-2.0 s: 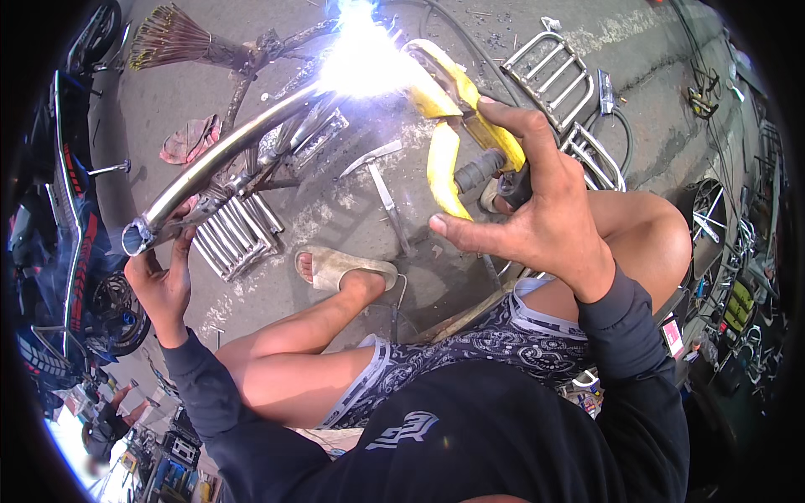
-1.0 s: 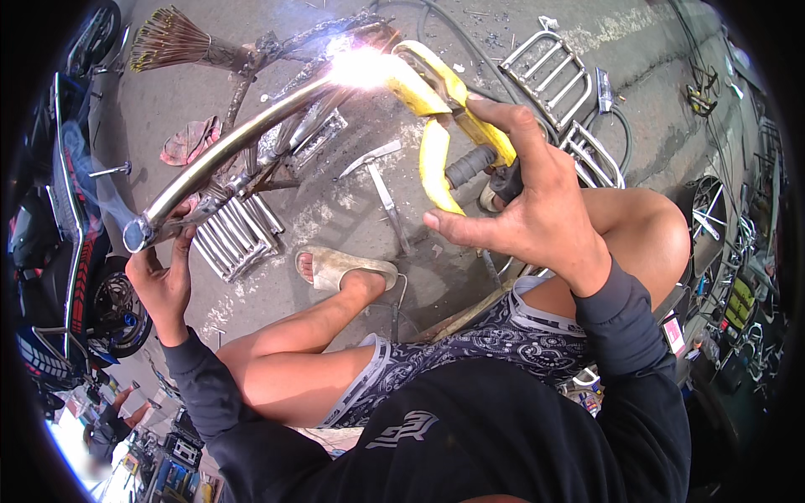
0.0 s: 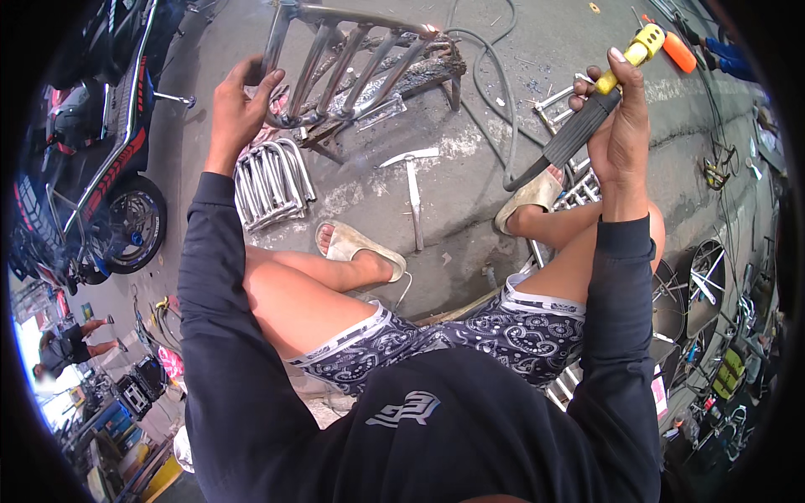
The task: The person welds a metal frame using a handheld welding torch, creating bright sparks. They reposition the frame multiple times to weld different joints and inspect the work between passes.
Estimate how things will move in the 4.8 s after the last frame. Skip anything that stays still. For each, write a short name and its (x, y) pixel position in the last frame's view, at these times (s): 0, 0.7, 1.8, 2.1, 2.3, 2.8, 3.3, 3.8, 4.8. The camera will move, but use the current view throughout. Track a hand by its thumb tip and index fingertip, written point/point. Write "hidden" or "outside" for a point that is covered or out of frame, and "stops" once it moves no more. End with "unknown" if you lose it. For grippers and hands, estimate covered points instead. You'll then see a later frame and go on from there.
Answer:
curved steel tube rack frame: (342, 67) (226, 170) (269, 178) (273, 172) stops
yellow welding electrode holder: (604, 93) (569, 96) (542, 77) outside (561, 8) (601, 112) (585, 99) (522, 95) (524, 103)
thin welding rod: hidden hidden hidden hidden hidden hidden outside (314, 6) outside
left hand: (281, 72)/(270, 61) (199, 164)/(201, 152) (267, 188)/(259, 182) (286, 126)/(278, 114) (285, 38)/(275, 35) (302, 4)/(294, 11) outside (447, 7)/outside (475, 23)/(486, 16)
right hand: (613, 56)/(603, 59) (558, 62)/(573, 60) (515, 62)/(552, 57) (507, 3)/outside (526, 6)/outside (622, 74)/(586, 73) (584, 80)/(570, 81) (520, 118)/(505, 111) (515, 116)/(507, 88)

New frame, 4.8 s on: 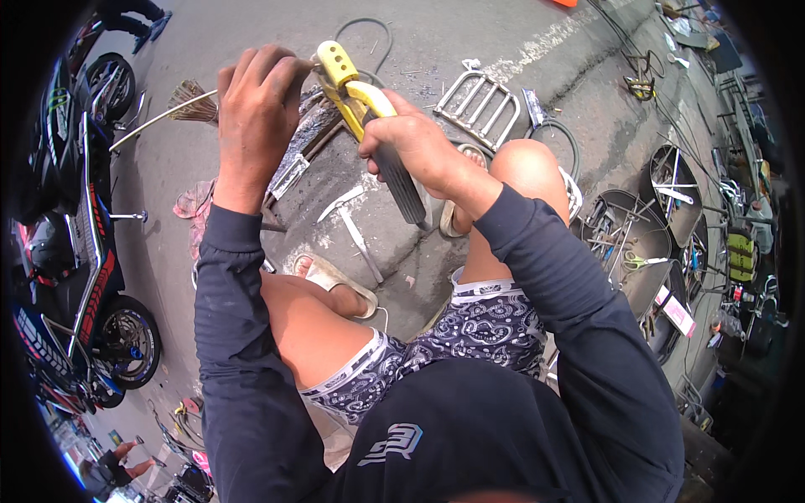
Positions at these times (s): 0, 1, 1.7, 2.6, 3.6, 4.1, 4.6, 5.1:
curved steel tube rack frame: (478, 108) (471, 114) (470, 120) (165, 116) (168, 161) (171, 178) (157, 189) (129, 190)
yellow welding electrode holder: (367, 122) (569, 91) (557, 85) (481, 104) (391, 140) stops
thin welding rod: (201, 97) (591, 41) (572, 21) (471, 6) (376, 107) stops
left hand: (299, 77)/(303, 68) (484, 115)/(460, 90) (475, 130)/(454, 106) (170, 110)/(174, 120) (104, 178)/(127, 204) (99, 182)/(118, 154) (84, 198)/(97, 170) (77, 220)/(90, 188)
right hand: (360, 138)/(358, 114) (615, 109)/(571, 93) (594, 94)/(555, 90) (475, 72)/(473, 79) (373, 196)/(384, 204) (366, 250)/(373, 235) (368, 244)/(368, 227) (367, 248)/(375, 227)

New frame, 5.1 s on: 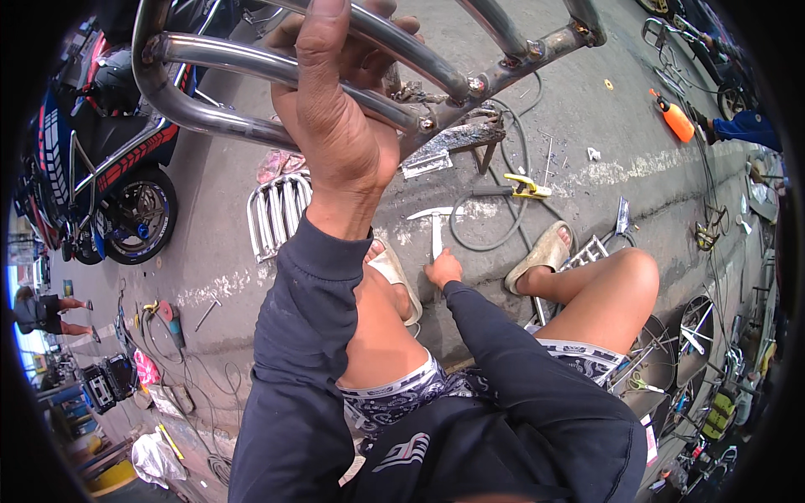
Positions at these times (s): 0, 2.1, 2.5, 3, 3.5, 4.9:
curved steel tube rack frame: (365, 63) (546, 166) (548, 169) (529, 161) (516, 156) (425, 184)
steel chipping hammer: (436, 238) (688, 210) (678, 203) (657, 199) (653, 199) (659, 210)
left hand: (295, 22)/(337, 12) (466, 39)/(509, 45) (425, 52)/(454, 48) (406, 44)/(424, 39) (411, 41)/(437, 48) (384, 50)/outside
right hand: (432, 264)/(447, 249) (680, 186)/(659, 155) (671, 200)/(648, 170) (633, 197)/(637, 183) (622, 198)/(634, 184) (606, 205)/(632, 201)

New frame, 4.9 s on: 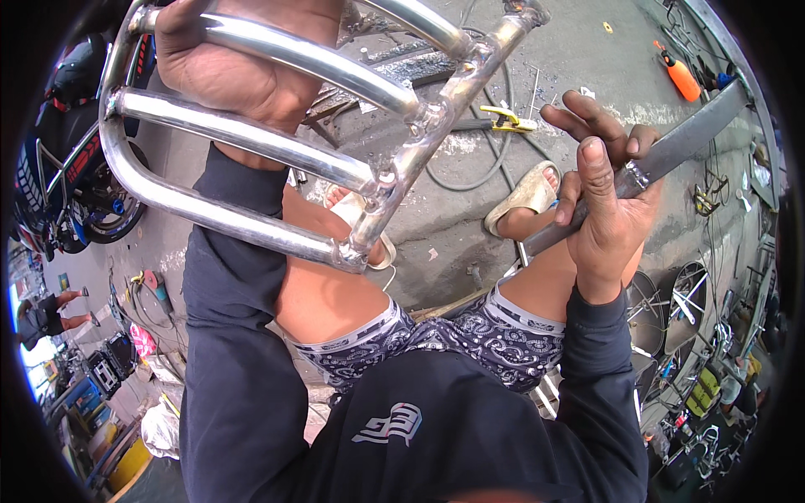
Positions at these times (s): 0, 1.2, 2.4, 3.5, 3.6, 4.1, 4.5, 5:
curved steel tube rack frame: (314, 113) (344, 131) (251, 173) (376, 129) (385, 138) (462, 129) (458, 44) (372, 40)
steel chipping hammer: (664, 153) (656, 142) (519, 152) (672, 111) (673, 113) (690, 129) (665, 96) (427, 133)
left hand: outside outside outside (469, 95)/(500, 125) (484, 123)/(503, 148) (509, 88)/(513, 155) outside (366, 12)/outside
right hand: (590, 139)/(627, 140) (602, 123)/(619, 130) (518, 193)/(528, 187) (593, 122)/(598, 134) (593, 119)/(604, 130) (636, 116)/(652, 121) (612, 51)/(621, 66) (418, 153)/(428, 158)

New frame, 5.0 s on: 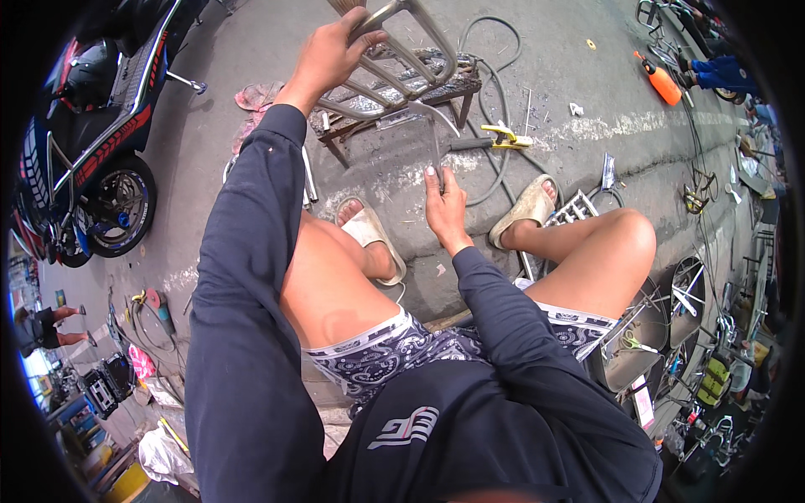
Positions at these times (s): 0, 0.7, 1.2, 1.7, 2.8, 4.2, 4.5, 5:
curved steel tube rack frame: (387, 60) (380, 67) (381, 71) (396, 71) (409, 75) (400, 79) stops
steel chipping hammer: (435, 148) (417, 136) (438, 128) (440, 117) (419, 136) (395, 144) (369, 143) (388, 139)
left hand: (384, 34)/(371, 20) (375, 21)/(364, 16) (393, 25)/(380, 14) (420, 36)/(410, 17) (430, 39)/(423, 22) (421, 36)/(413, 18) (425, 41)/(416, 26) (426, 39)/(417, 30)
right hand: (428, 166)/(436, 172) (416, 156)/(422, 162) (427, 151)/(430, 163) (438, 141)/(438, 157) (420, 157)/(430, 164) (395, 164)/(404, 165) (382, 174)/(391, 171) (390, 167)/(398, 170)

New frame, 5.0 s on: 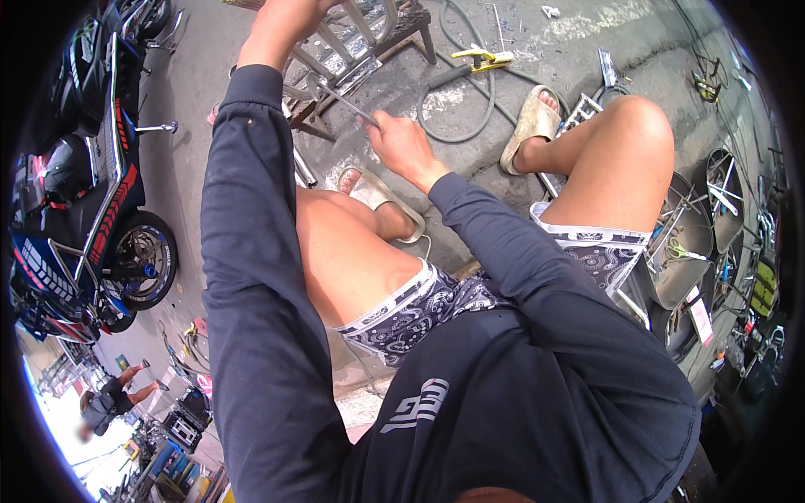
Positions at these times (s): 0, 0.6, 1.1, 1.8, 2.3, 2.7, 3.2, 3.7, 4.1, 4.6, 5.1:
curved steel tube rack frame: (340, 38) (326, 36) (316, 37) (311, 34) (312, 39) (308, 46) stops
yellow welding electrode holder: (473, 64) (473, 64) (473, 64) (513, 45) (498, 56) (479, 62) (475, 75) (464, 78) (511, 60) (481, 72) (461, 87)
thin welding rod: (498, 28) (498, 28) (498, 28) outside (415, 21) (400, 17) (405, 29) (392, 32) (426, 18) (406, 28) (392, 41)
steel chipping hammer: (346, 103) (390, 108) (432, 168) stops
left hand: outside outside (276, 23)/(266, 25) (285, 11)/(273, 11) (294, 14)/(279, 19) (282, 17)/(273, 21) (286, 12)/(275, 13) stops
right hand: (368, 128)/(379, 128) (406, 133)/(417, 143) (464, 78)/(462, 95) (497, 28)/(504, 34) (483, 110)/(513, 25) (464, 117)/(492, 24) (470, 133)/(487, 38) (461, 134)/(476, 38) (491, 81)/(516, 37) (474, 117)/(504, 36) (465, 141)/(479, 52)

